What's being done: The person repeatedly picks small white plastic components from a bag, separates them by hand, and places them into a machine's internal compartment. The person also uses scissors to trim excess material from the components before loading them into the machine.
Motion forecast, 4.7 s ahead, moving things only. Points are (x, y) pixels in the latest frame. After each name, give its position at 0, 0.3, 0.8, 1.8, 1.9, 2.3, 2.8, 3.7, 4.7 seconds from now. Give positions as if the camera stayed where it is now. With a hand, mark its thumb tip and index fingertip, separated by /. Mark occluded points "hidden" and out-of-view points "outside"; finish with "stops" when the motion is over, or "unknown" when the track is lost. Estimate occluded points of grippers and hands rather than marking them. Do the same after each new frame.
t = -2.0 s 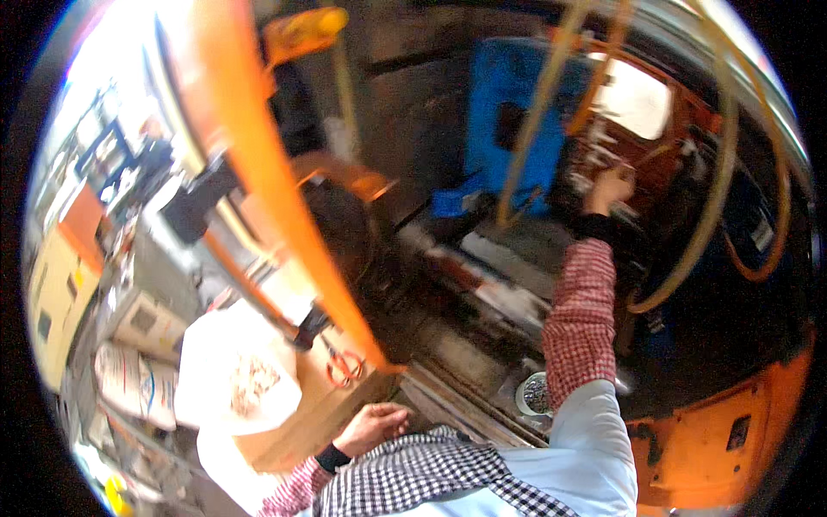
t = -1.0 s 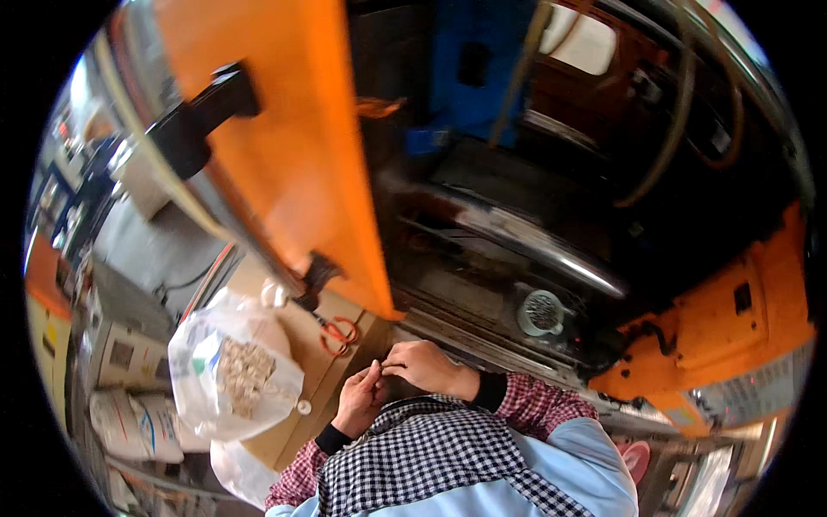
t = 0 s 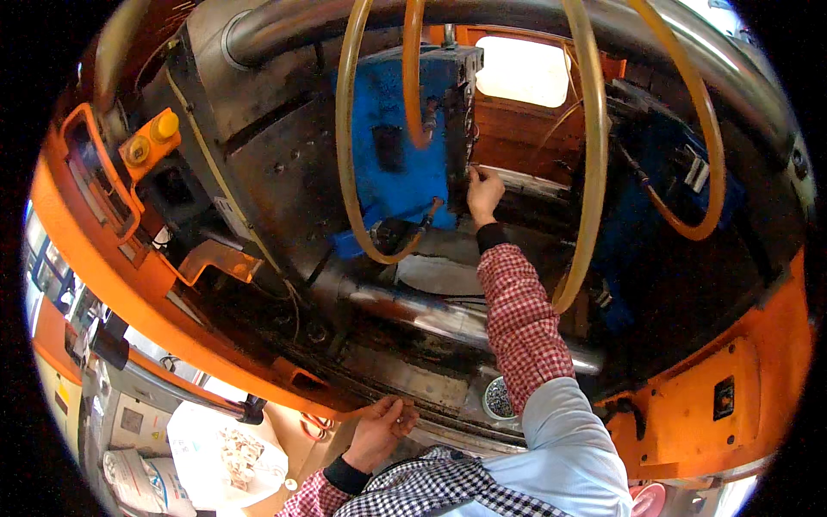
left hand: (396, 400)/(405, 403) (399, 400)/(408, 402) (411, 393)/(420, 396) (410, 374)/(424, 368) (408, 378)/(421, 374) (397, 379)/(412, 378) (392, 369)/(405, 375) (401, 385)/(413, 378) (402, 389)/(415, 389)
right hand: (472, 169)/(476, 170) (473, 167)/(478, 168) (487, 185)/(484, 168) (480, 164)/(483, 162) (481, 153)/(486, 154) (470, 148)/(474, 149) (428, 255)/(426, 253) (475, 136)/(478, 134) (483, 165)/(486, 150)

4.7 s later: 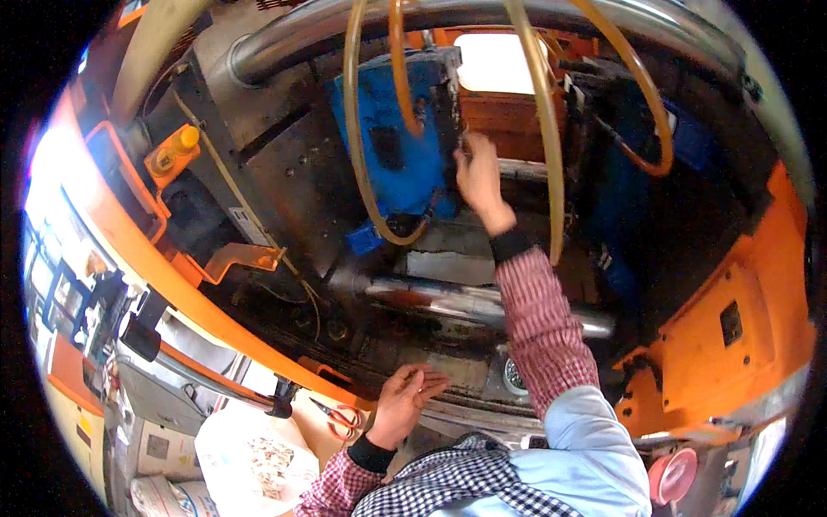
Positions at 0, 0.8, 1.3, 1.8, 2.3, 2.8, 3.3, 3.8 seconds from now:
orange sliding machine door: (174, 297) (174, 297) (174, 297) (174, 297) (174, 297) (144, 264) (360, 279) (526, 315)
left hand: (419, 371)/(432, 370) (440, 360)/(458, 372) (426, 393)/(436, 396) (412, 393)/(420, 395) (343, 426)/(322, 419) (269, 388)/(274, 389) (451, 468)/(457, 455) (636, 483)/(644, 460)
right hand: (464, 153)/(464, 139) (460, 356)/(460, 350) (449, 106)/(452, 104) (448, 97)/(453, 95) (448, 117)/(446, 96) (433, 208)/(421, 191) (475, 460)/(477, 448) (519, 474)/(532, 454)

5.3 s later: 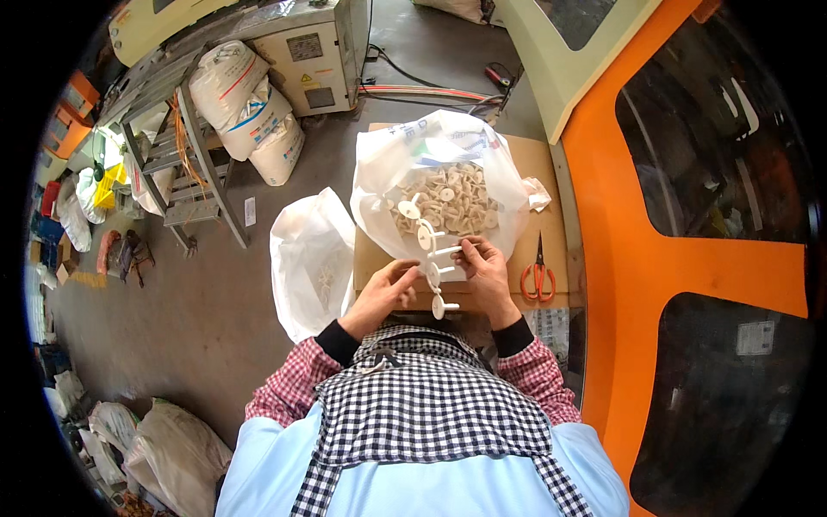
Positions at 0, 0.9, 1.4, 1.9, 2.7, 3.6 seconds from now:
white plastic sprue with round parts: (429, 258) (412, 246) (433, 297) (420, 230) (446, 247) (427, 256)
left hand: (416, 272)/(423, 269) (410, 257)/(418, 259) (418, 285)/(424, 266) (412, 249)/(417, 251) (412, 257)/(419, 242) (410, 260)/(427, 273)
right hand: (466, 242)/(460, 241) (442, 282)/(450, 275) (444, 244)/(439, 254) (439, 260)/(439, 253) (448, 213)/(444, 231) (432, 255)/(436, 224)

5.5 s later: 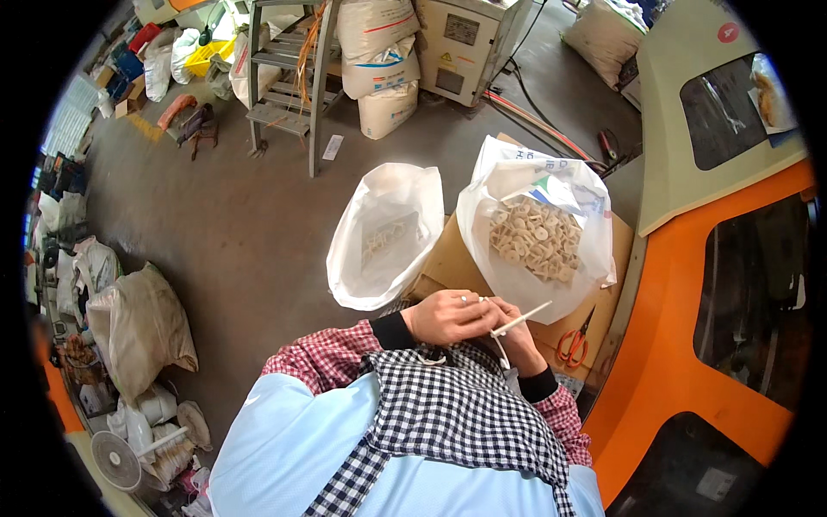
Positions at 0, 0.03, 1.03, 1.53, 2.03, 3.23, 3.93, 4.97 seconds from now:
orange sliding machine door: (691, 375) (691, 375) (691, 375) (691, 375) hidden (751, 429) (773, 425) (773, 425)
white plastic sprue with round parts: (501, 328) (487, 319) hidden hidden hidden hidden hidden hidden
handful of small metal pins: hidden hidden hidden hidden hidden hidden (584, 509) (557, 466)
left hand: (475, 315)/(483, 303) (468, 310)/(476, 298) (481, 326)/(493, 321) outside outside (689, 417)/(682, 411) (602, 495)/(584, 501) (570, 463)/(561, 468)
right hand: (491, 301)/(481, 305) (491, 300)/(481, 304) (542, 316)/(534, 311) (505, 459)/(506, 452) (496, 479)/(497, 475) (566, 508)/(565, 507) (579, 513)/(585, 511) (560, 473)/(564, 469)

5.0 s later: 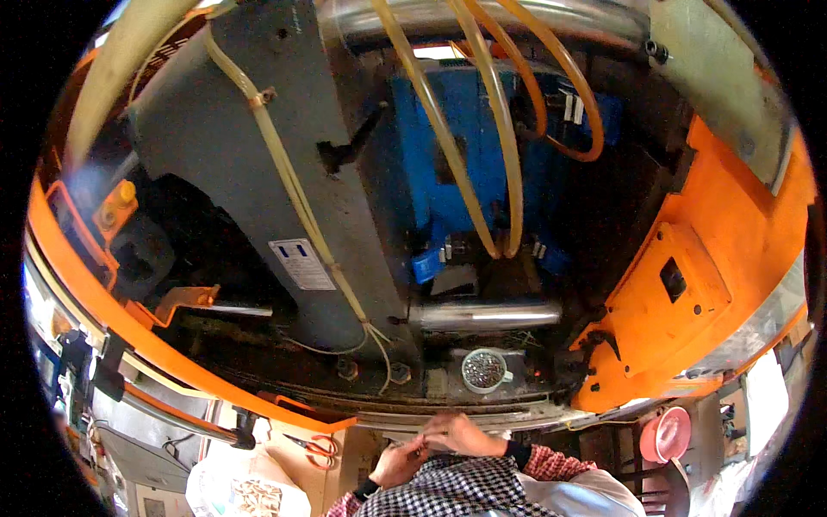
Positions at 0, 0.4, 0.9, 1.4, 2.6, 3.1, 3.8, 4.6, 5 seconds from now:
white plastic sprue with round parts: hidden hidden hidden hidden (408, 158) (426, 153) (313, 516) (282, 515) hidden
handful of small metal pins: (421, 447) hidden hidden hidden (392, 463) (391, 477) (383, 461) (373, 437) (405, 384)
left hand: (415, 433)/(424, 438) (401, 447)/(412, 450) (414, 456)/(418, 456) (430, 466)/(429, 455) (392, 453)/(397, 452) (385, 470)/(394, 469) (364, 491)/(371, 491) (366, 431)/(376, 434) (403, 376)/(413, 364)
right hand: (429, 439)/(425, 434) (409, 452)/(405, 448) (422, 459)/(419, 452) (438, 457)/(438, 449) (419, 170)/(418, 168) (430, 138)/(439, 137) (342, 471)/(339, 467) (380, 435)/(374, 427) (411, 222)/(413, 220)

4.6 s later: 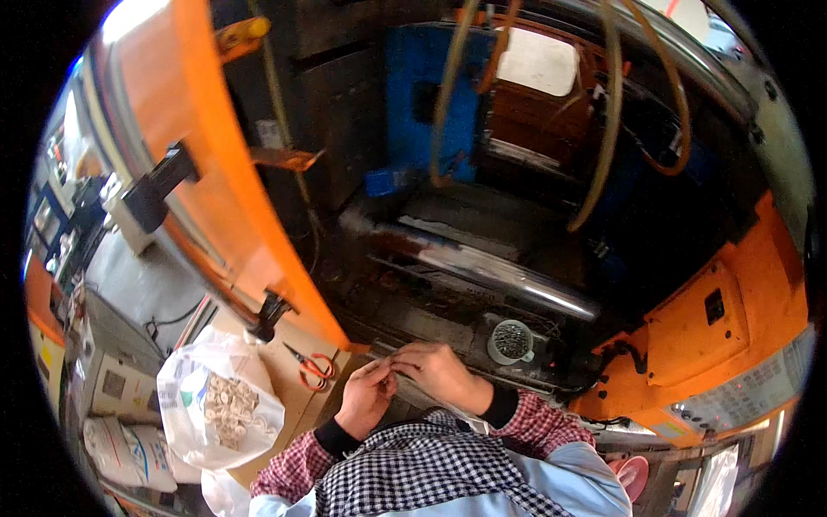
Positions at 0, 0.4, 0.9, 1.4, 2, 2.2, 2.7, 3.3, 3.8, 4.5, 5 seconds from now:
handful of small metal pins: (389, 370) (442, 325) (425, 339) (432, 327) (439, 297) (426, 305) (406, 331) (401, 333) (419, 303) (420, 312) (410, 329)
left hand: (383, 361)/(392, 367) (444, 316)/(455, 309) (423, 330)/(432, 321) (430, 317)/(436, 313) (435, 282)/(442, 298) (425, 286)/(439, 299) (402, 311)/(416, 325) (395, 316)/(409, 317) (411, 294)/(424, 306) (417, 296)/(427, 309) (406, 313)/(418, 322)
right hand: (399, 369)/(395, 359) (495, 178)/(496, 177) (482, 135)/(485, 135) (495, 148)/(497, 134) (449, 287)/(447, 281) (485, 192)/(482, 191) (487, 117)/(491, 118) (480, 133)/(482, 116) (429, 275)/(427, 268) (502, 128)/(503, 126) (492, 97)/(495, 95)

